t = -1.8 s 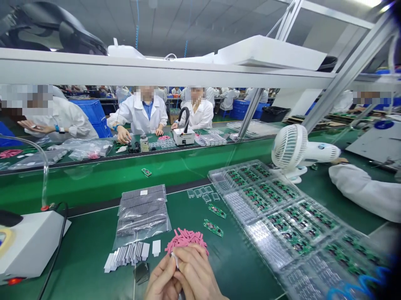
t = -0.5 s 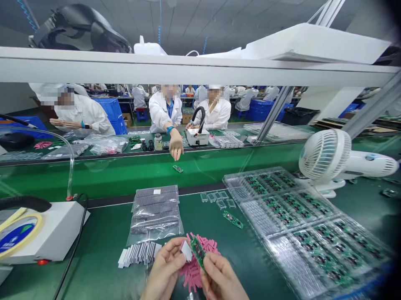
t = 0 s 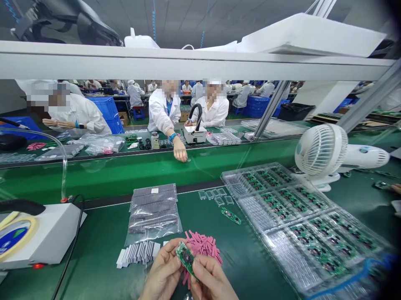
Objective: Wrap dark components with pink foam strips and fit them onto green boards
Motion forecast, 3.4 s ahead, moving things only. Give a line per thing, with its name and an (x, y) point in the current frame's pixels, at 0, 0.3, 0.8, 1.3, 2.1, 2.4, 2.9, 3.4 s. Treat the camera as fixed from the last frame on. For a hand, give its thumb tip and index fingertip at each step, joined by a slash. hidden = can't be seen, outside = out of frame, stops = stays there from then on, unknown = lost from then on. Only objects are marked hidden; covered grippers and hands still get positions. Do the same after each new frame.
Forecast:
white-backed display module with pink strip: (181, 253) (181, 251) (180, 246) (191, 257) (181, 223) hidden hidden hidden
green circuit board: (187, 258) (185, 255) (184, 250) (190, 255) (181, 227) (164, 168) (162, 169) (187, 169)
left hand: (180, 257)/(183, 241) (181, 252)/(183, 239) (184, 252)/(179, 241) (189, 259)/(189, 255) (180, 222)/(181, 220) (167, 170)/(164, 171) (159, 174)/(159, 173) (145, 260)/(145, 265)
right hand: (194, 259)/(192, 278) (192, 258)/(191, 279) (187, 254)/(186, 255) (196, 262)/(194, 260) (218, 240)/(214, 236) (216, 237)/(212, 235) (213, 237)/(209, 236) (207, 243)/(205, 241)

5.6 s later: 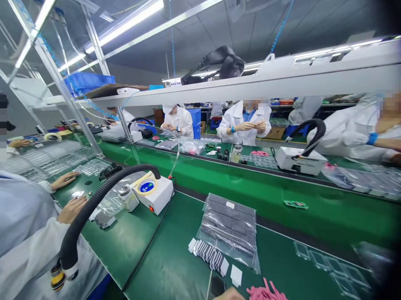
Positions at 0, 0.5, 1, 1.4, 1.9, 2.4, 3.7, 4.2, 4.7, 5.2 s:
clear plastic display frame: (301, 250) (301, 250) (301, 250) (301, 250) (301, 250) (301, 250) (301, 250) (301, 250) (301, 249) (278, 246)

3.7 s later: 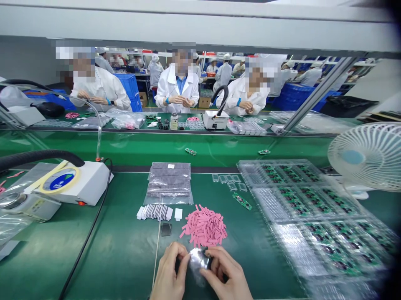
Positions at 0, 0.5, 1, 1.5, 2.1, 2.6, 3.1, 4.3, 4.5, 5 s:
dark rectangular display glass: (207, 259) (214, 255) (214, 256) (214, 254) (210, 237) (199, 243) (194, 244) (199, 250) (197, 249) (197, 252)
clear plastic display frame: (216, 178) (216, 178) (216, 176) (204, 181) (200, 233) (198, 243) (193, 244) (199, 250) stops
pink foam strip: hidden hidden hidden hidden hidden hidden (225, 225) (199, 240) (198, 240) (196, 242)
left hand: (187, 256)/(187, 265) (198, 230)/(198, 235) (215, 183)/(220, 180) (206, 185)/(208, 183) (201, 230)/(204, 224) (199, 243)/(200, 235) (195, 239)/(196, 235) (198, 242)/(202, 241) (196, 241)/(201, 240) (195, 242)/(201, 243)
right hand: (201, 268)/(203, 257) (208, 259)/(208, 247) (209, 261)/(210, 248) (210, 261)/(208, 247) (207, 243)/(206, 229) (197, 254)/(193, 234) (228, 224)/(226, 229) (205, 240)/(205, 251) (205, 242)/(205, 252) (202, 241)/(201, 249)

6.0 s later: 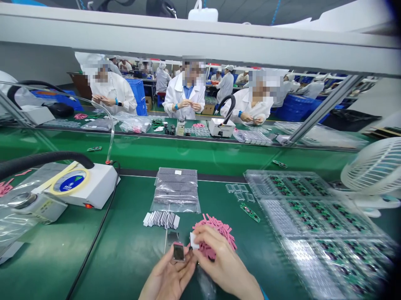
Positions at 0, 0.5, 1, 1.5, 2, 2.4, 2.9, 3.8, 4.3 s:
dark rectangular display glass: (179, 253) (190, 264) (182, 271) (185, 253) (203, 261) (202, 262) (202, 260) (201, 263) (209, 278)
clear plastic display frame: (179, 253) (190, 264) (182, 271) (185, 254) (203, 261) (202, 262) (202, 260) hidden hidden
pink foam strip: (178, 244) (189, 254) (182, 260) (185, 244) (201, 250) (202, 252) (201, 250) (203, 252) (211, 269)
white rectangular backing piece: (194, 240) (199, 259) (192, 269) (199, 251) (226, 254) (209, 264) (206, 258) (204, 266) (211, 284)
left hand: (176, 244)/(186, 249) (187, 254)/(196, 257) (180, 261)/(189, 265) (184, 246)/(193, 251) (200, 252)/(210, 255) (202, 254)/(205, 249) (201, 252)/(203, 252) (201, 255)/(206, 253) (206, 271)/(213, 278)
right hand: (198, 248)/(196, 247) (206, 266)/(203, 274) (220, 259)/(220, 267) (217, 274)/(213, 258) (228, 265)/(223, 241) (214, 274)/(208, 262) (217, 268)/(209, 262) (212, 268)/(206, 260) (215, 268)/(210, 273)

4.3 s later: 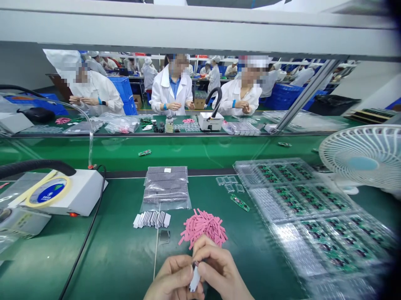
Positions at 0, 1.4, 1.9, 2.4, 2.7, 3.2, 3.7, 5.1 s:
green circuit board: (239, 202) (239, 202) (239, 202) (239, 202) (239, 202) (239, 202) (238, 200) (202, 209)
dark rectangular display glass: (194, 273) (193, 254) (195, 262) (194, 263) (193, 263) (193, 258) hidden hidden
pink foam strip: (196, 263) (196, 254) (200, 263) (199, 264) (197, 264) (195, 258) (196, 213) hidden
white rectangular backing piece: (195, 278) (191, 258) (192, 264) (190, 264) (189, 263) (191, 262) (197, 224) (192, 210)
left hand: (191, 266)/(199, 271) (195, 257)/(193, 255) (196, 263)/(196, 265) (193, 265)/(194, 266) (193, 264)/(193, 266) (192, 261)/(190, 261) (194, 222)/(198, 210) (190, 207)/(192, 200)
right hand: (198, 263)/(195, 268) (201, 257)/(198, 257) (196, 264)/(193, 264) (196, 264)/(193, 263) (194, 263)/(192, 263) (200, 258)/(196, 260) (238, 205)/(235, 199) (202, 212)/(197, 202)

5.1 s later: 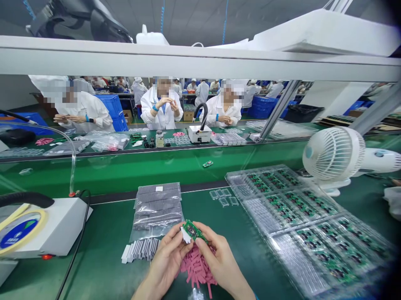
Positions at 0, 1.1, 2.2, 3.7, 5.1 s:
green circuit board: (195, 232) (192, 235) (188, 239) (190, 245) (196, 253)
pink foam strip: hidden hidden hidden (186, 245) (196, 256)
white rectangular backing piece: (186, 235) (186, 239) hidden (187, 246) hidden
left hand: (184, 231)/(186, 222) (185, 234)/(186, 227) (182, 234)/(183, 223) (188, 251)/(185, 240) (194, 257)/(196, 253)
right hand: (197, 237)/(191, 223) (194, 241)/(188, 226) (193, 238)/(193, 255) (192, 251)/(190, 249) (202, 258)/(202, 258)

